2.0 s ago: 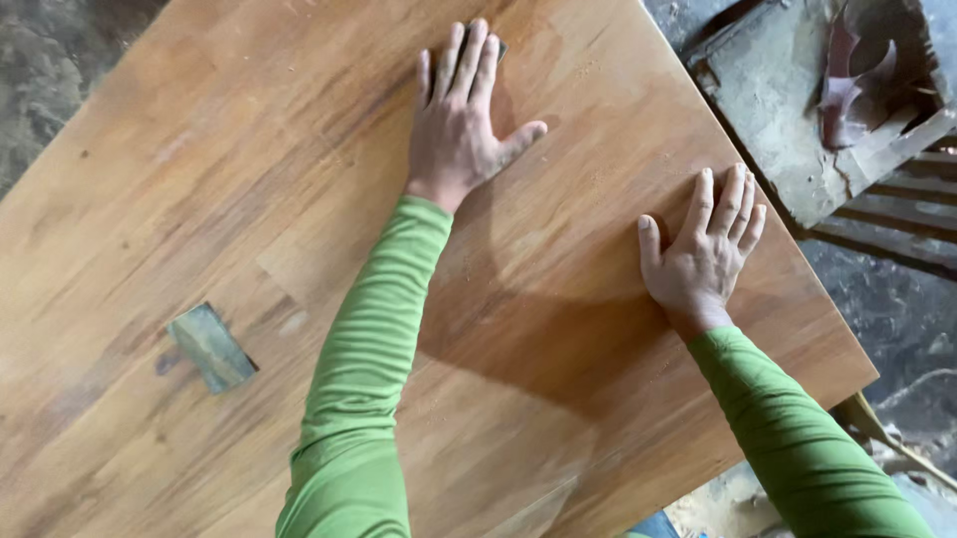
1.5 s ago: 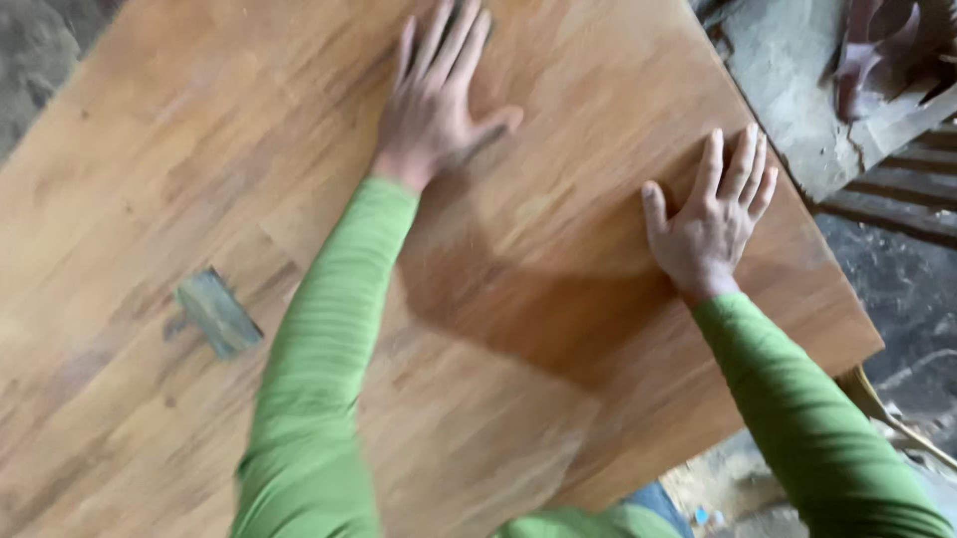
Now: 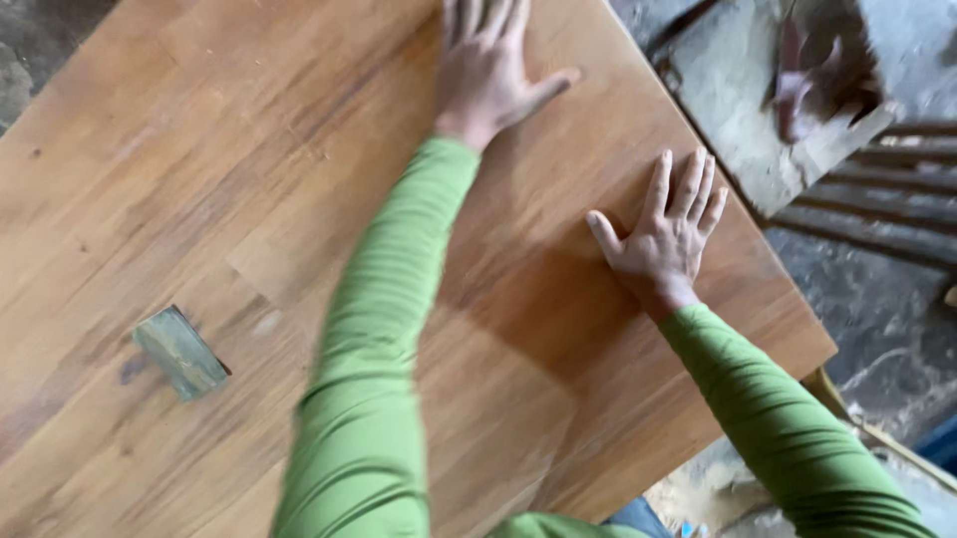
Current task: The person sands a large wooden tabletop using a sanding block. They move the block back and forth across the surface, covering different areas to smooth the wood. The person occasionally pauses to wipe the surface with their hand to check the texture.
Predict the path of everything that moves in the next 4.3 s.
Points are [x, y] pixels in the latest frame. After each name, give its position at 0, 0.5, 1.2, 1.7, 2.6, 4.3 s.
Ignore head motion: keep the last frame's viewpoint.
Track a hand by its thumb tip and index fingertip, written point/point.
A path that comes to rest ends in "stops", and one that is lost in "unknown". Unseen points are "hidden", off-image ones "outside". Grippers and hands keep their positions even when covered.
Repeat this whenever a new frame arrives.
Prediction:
gray-green sanding pad: hidden hidden [494, 11] outside [471, 16] [169, 20]
left hand: [577, 78]/outside [597, 50]/outside [573, 71]/outside [565, 53]/outside [361, 88]/[287, 43] [206, 222]/[128, 212]
right hand: [596, 213]/[676, 151] [595, 218]/[674, 157] [593, 217]/[674, 153] [596, 215]/[676, 154] [580, 203]/[653, 138] [256, 69]/[208, 7]

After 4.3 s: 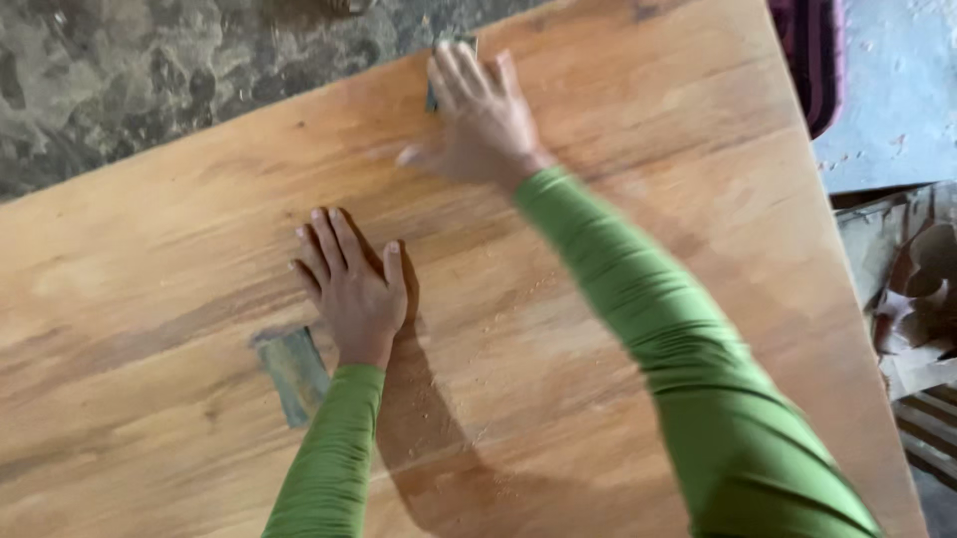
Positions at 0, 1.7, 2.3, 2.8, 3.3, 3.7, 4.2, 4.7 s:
gray-green sanding pad: [452, 72] [388, 116] [493, 253] [365, 374] [237, 393] [286, 340] [210, 351] [225, 349]
curled gray-green sandpaper piece: [295, 374] [295, 374] [295, 374] outside outside stops
left hand: [394, 242]/[333, 207] [388, 252]/[339, 216] [372, 278]/[321, 241] [250, 436]/[182, 428] [203, 428]/[122, 419] [199, 433]/[123, 424] [195, 438]/[120, 424] [206, 433]/[143, 418]
right hand: [475, 127]/[469, 69] [366, 168]/[374, 88] [491, 305]/[484, 234] [373, 447]/[374, 364] [266, 439]/[262, 360] [293, 354]/[295, 292] [209, 372]/[235, 292] [225, 377]/[227, 305]

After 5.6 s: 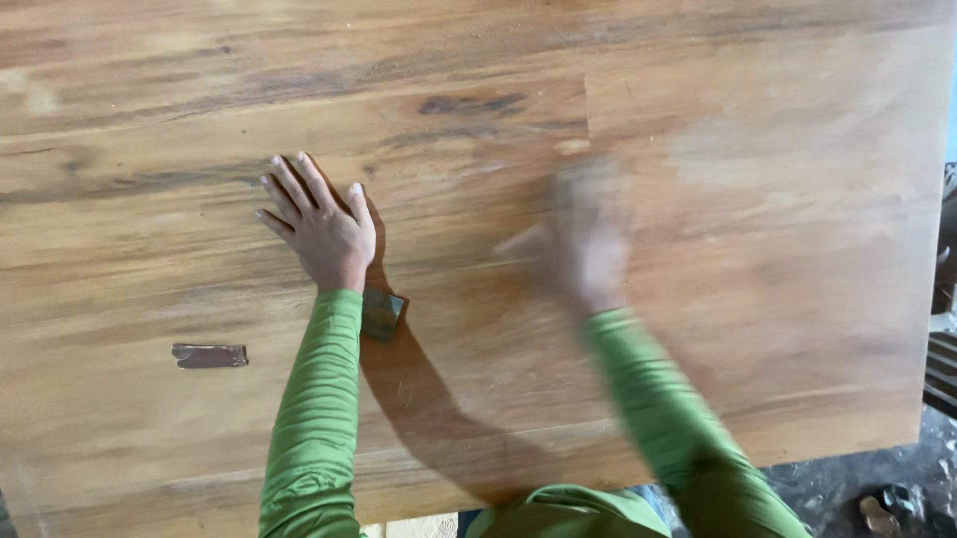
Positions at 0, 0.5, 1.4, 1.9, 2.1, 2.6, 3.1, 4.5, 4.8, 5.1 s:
gray-green sanding pad: [583, 187] [634, 228] [809, 334] [838, 394] [824, 414] [780, 455] [625, 514] [769, 448] [758, 460] [872, 476]
left hand: [356, 186]/[295, 154] [359, 187]/[296, 155] [620, 246]/[593, 199] [744, 342]/[735, 297] [765, 380]/[761, 335] [705, 500]/[700, 457] [632, 523]/[632, 509] [803, 449]/[756, 436] [789, 457]/[736, 450] [822, 460]/[766, 463]
right hand: [543, 233]/[566, 176] [606, 261]/[632, 221] [749, 352]/[808, 328] [768, 431]/[843, 394] [781, 445]/[828, 406] [812, 478]/[798, 468] [671, 536]/[661, 524] [777, 407]/[777, 395] [777, 407]/[774, 393] [773, 406]/[770, 392]

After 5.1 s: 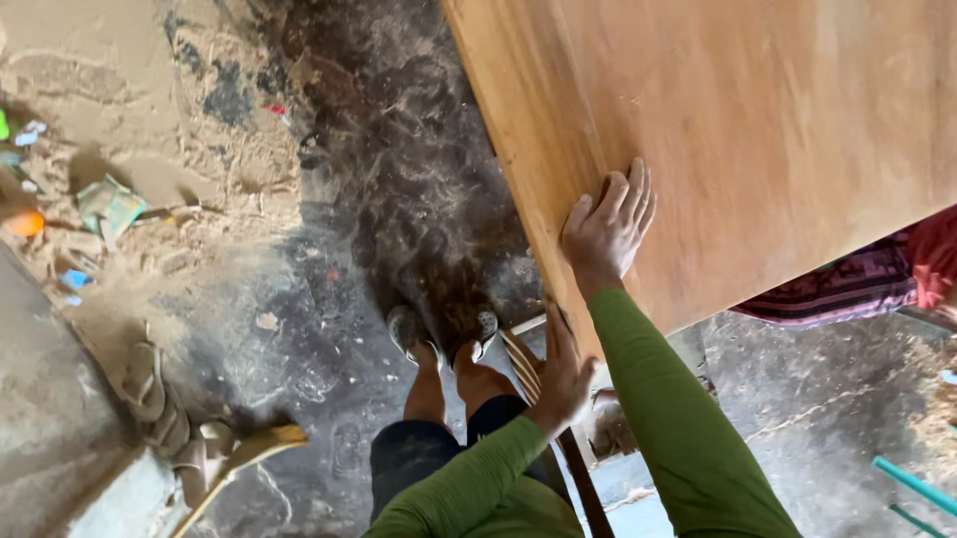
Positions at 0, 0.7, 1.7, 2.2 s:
gray-green sanding pad: [553, 317] hidden [510, 191] [478, 116]
left hand: [552, 260]/[514, 220] [594, 380]/[551, 317] [551, 211]/[502, 175] [530, 142]/[462, 97]

